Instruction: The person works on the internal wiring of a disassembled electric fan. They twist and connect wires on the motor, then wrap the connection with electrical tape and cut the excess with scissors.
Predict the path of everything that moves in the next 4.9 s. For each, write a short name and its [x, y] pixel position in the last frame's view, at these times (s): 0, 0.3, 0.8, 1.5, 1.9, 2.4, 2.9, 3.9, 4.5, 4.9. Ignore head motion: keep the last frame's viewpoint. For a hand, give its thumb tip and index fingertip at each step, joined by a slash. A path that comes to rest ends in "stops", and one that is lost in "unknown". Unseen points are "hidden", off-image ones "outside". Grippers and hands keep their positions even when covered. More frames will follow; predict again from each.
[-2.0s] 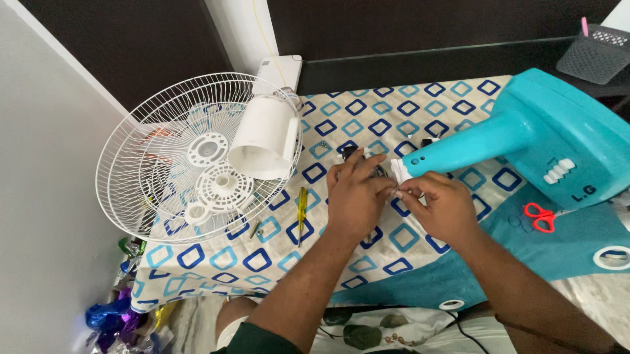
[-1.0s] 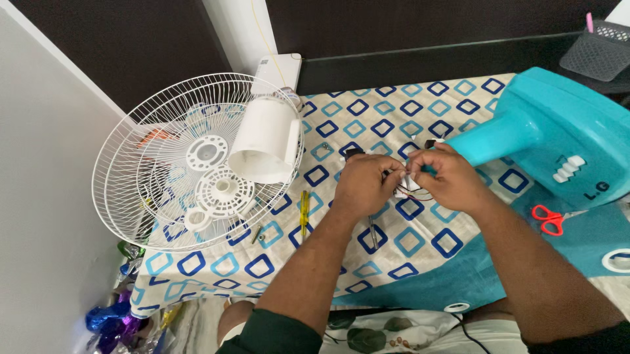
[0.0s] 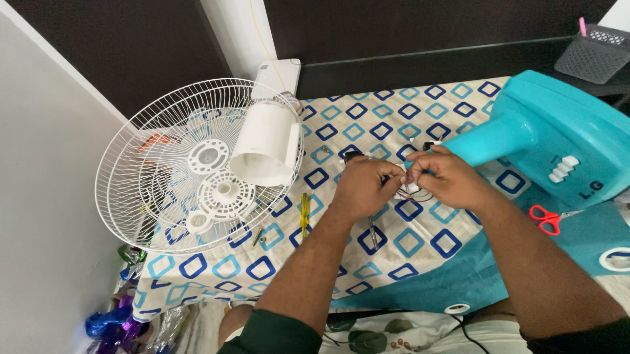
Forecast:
left hand: [403, 179]/[403, 180] [401, 177]/[399, 180] [404, 178]/[400, 181] [400, 172]/[398, 176] [398, 169]/[399, 168] [402, 168]/[399, 170] [394, 163]/[392, 167] [406, 180]/[402, 173] [400, 171]/[400, 171] [402, 172]/[400, 173]
right hand: [412, 177]/[416, 186] [408, 183]/[412, 179] [409, 181]/[410, 185] [412, 180]/[415, 181] [408, 175]/[412, 177] [412, 170]/[406, 168] [410, 179]/[405, 163] [415, 168]/[409, 171] [424, 161]/[421, 180] [411, 176]/[411, 176]

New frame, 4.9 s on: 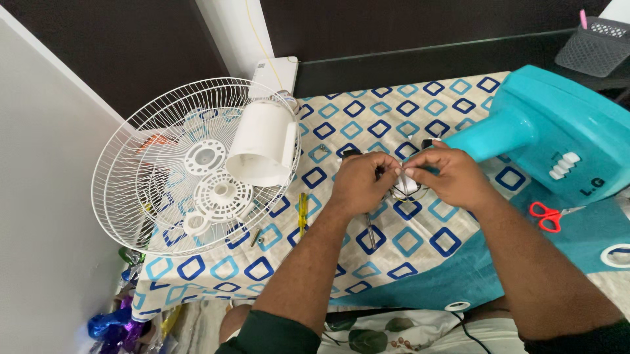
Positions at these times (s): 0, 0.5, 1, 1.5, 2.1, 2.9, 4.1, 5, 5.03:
left hand: [399, 170]/[397, 171] [395, 180]/[391, 184] [396, 180]/[395, 180] [395, 179]/[393, 179] [395, 178]/[396, 178] [400, 177]/[396, 179] [398, 180]/[389, 182] [398, 173]/[397, 176] [398, 173]/[397, 176]

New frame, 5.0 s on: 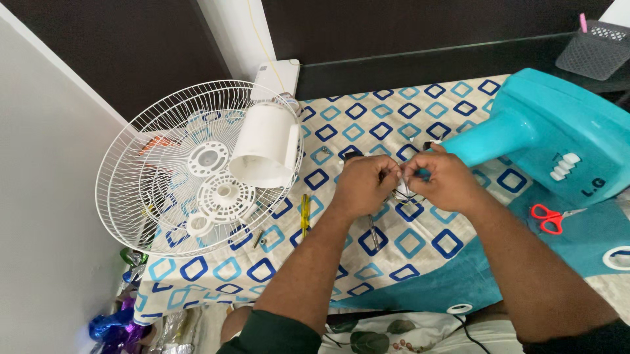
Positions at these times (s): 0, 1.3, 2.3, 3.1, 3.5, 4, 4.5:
right hand: [409, 180]/[410, 180] [407, 189]/[409, 172] [415, 173]/[410, 172] [408, 174]/[409, 173] [410, 176]/[408, 169] [407, 174]/[411, 174] [406, 166]/[416, 183]

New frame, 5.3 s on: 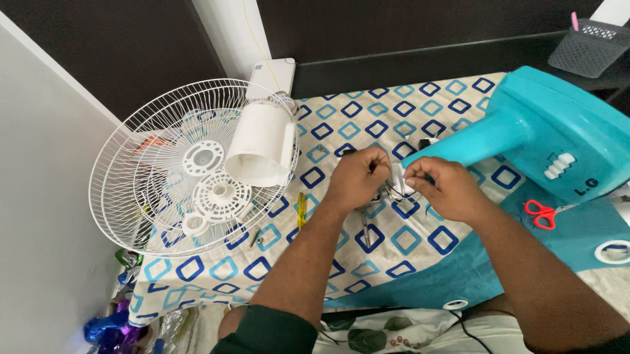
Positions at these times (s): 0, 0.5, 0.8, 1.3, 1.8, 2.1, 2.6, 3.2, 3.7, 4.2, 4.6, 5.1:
bundle of thin coloured fan motor wires: [400, 187] [405, 185] [405, 185] [408, 189] [404, 196] [405, 196] [404, 195] [405, 203] stops
left hand: [387, 169]/[387, 169] [404, 170]/[397, 173] [404, 170]/[399, 175] [403, 167]/[404, 169] [379, 206]/[375, 201] [378, 212]/[374, 208] [414, 244]/[411, 235] [387, 206]/[399, 209] [389, 204]/[400, 210] [393, 205]/[402, 212] [392, 205]/[399, 212] [406, 213]/[402, 207]
right hand: [408, 182]/[408, 178] [417, 169]/[408, 169] [416, 173]/[409, 171] [455, 170]/[456, 168] [491, 199]/[486, 201] [520, 192]/[514, 200] [530, 197]/[530, 187] [416, 206]/[404, 214] [412, 208]/[406, 215] [410, 213]/[406, 219] [416, 220]/[408, 222] [420, 222]/[423, 221]

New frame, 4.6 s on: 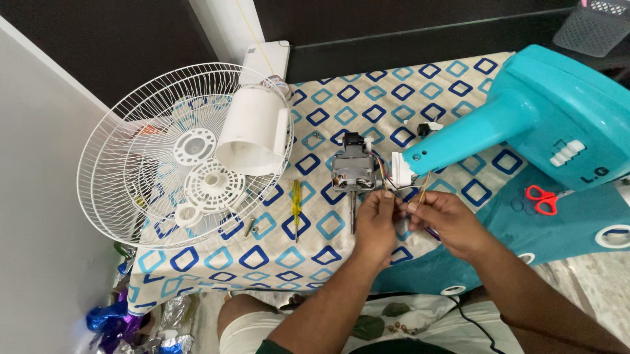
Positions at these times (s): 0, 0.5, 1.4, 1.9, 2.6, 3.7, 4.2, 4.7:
left hand: [389, 193]/[397, 200] [403, 202]/[400, 195] [404, 204]/[410, 199] [399, 198]/[401, 199] [397, 193]/[401, 199] [398, 196]/[402, 200] [409, 208]/[413, 205] [404, 202]/[410, 209]
right hand: [414, 208]/[405, 211] [418, 210]/[421, 210] [429, 198]/[421, 201] [412, 189]/[406, 194] [406, 199]/[402, 201] [421, 202]/[420, 202] stops

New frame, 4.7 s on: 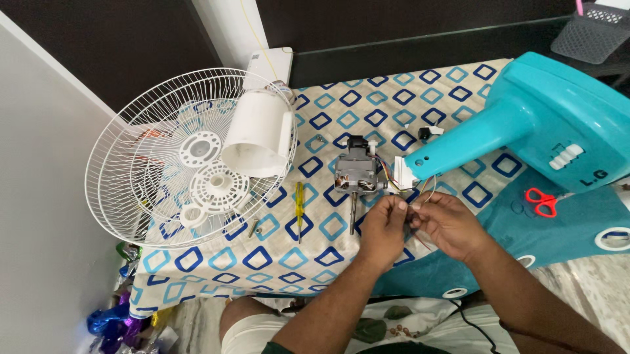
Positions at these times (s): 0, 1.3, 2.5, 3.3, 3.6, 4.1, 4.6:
left hand: [404, 203]/[410, 210] [400, 210]/[402, 202] [395, 205]/[398, 197] [394, 194]/[404, 194] [394, 194]/[402, 197] [390, 194]/[401, 201] [404, 203]/[409, 204]
right hand: [420, 204]/[417, 206] [406, 200]/[404, 191] [420, 190]/[414, 188] [408, 201]/[403, 203] [403, 203]/[397, 205] [408, 207]/[403, 210] [416, 204]/[411, 206]

